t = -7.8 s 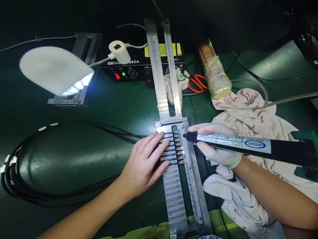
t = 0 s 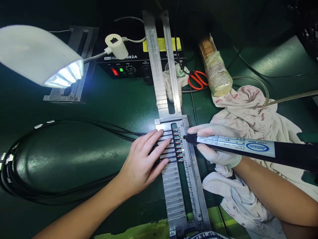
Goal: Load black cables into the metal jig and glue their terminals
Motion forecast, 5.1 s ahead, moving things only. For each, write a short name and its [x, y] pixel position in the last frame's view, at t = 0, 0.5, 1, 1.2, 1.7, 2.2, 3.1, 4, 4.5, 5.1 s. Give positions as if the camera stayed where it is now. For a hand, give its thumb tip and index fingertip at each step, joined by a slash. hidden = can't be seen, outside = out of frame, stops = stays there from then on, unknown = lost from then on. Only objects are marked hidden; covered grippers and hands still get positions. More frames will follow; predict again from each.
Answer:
black glue syringe with white and blue label: hidden hidden [253, 149] [253, 149] [253, 150] [251, 148] [253, 148] [275, 164] [257, 161] [253, 164]
left hand: [164, 158]/[169, 141] [164, 157]/[170, 141] [164, 158]/[169, 141] [164, 157]/[169, 141] [164, 157]/[169, 141] [164, 158]/[169, 141] [165, 157]/[170, 140] [168, 165]/[171, 151] stops

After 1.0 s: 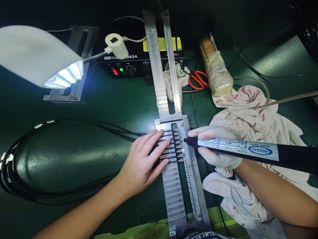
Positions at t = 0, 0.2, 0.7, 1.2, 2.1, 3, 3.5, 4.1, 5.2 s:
black glue syringe with white and blue label: [254, 150] [254, 150] [254, 150] [252, 149] [254, 149] [276, 166] [258, 162] [254, 165] [257, 165]
left hand: [164, 158]/[170, 141] [164, 158]/[169, 141] [164, 158]/[169, 141] [164, 158]/[169, 141] [165, 158]/[170, 141] [168, 165]/[171, 151] stops
right hand: [198, 146]/[201, 140] [198, 146]/[199, 141] [197, 146]/[199, 141] [196, 145]/[197, 138] [198, 147]/[198, 140] [212, 154]/[217, 145] [200, 153]/[202, 144] [198, 154]/[201, 146] [199, 154]/[202, 148]

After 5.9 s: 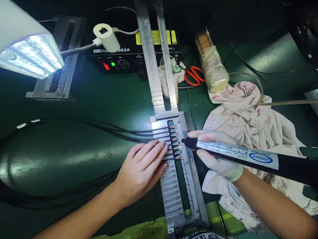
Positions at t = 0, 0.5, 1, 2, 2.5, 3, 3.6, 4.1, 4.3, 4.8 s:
black glue syringe with white and blue label: [252, 157] [252, 156] [252, 157] [251, 155] [251, 155] [252, 156] [253, 157] [263, 166] [255, 161] [254, 161]
right hand: [196, 150]/[198, 141] [195, 149]/[198, 140] [195, 150]/[198, 141] [195, 149]/[197, 140] [195, 150]/[197, 140] [195, 150]/[197, 141] [196, 151]/[198, 141] [201, 157]/[204, 146] [197, 154]/[200, 146] [197, 153]/[199, 146]

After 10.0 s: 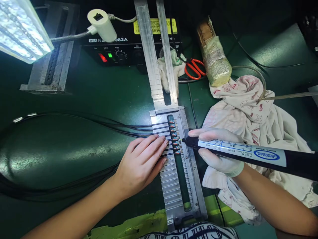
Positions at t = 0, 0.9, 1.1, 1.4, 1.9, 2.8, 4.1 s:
black glue syringe with white and blue label: [255, 153] [256, 154] [264, 157] [259, 157] stops
right hand: [198, 148]/[199, 141] [198, 148]/[200, 142] [201, 152]/[204, 143] [199, 153]/[201, 145] [198, 151]/[200, 145] [198, 153]/[200, 145] [199, 154]/[199, 146]

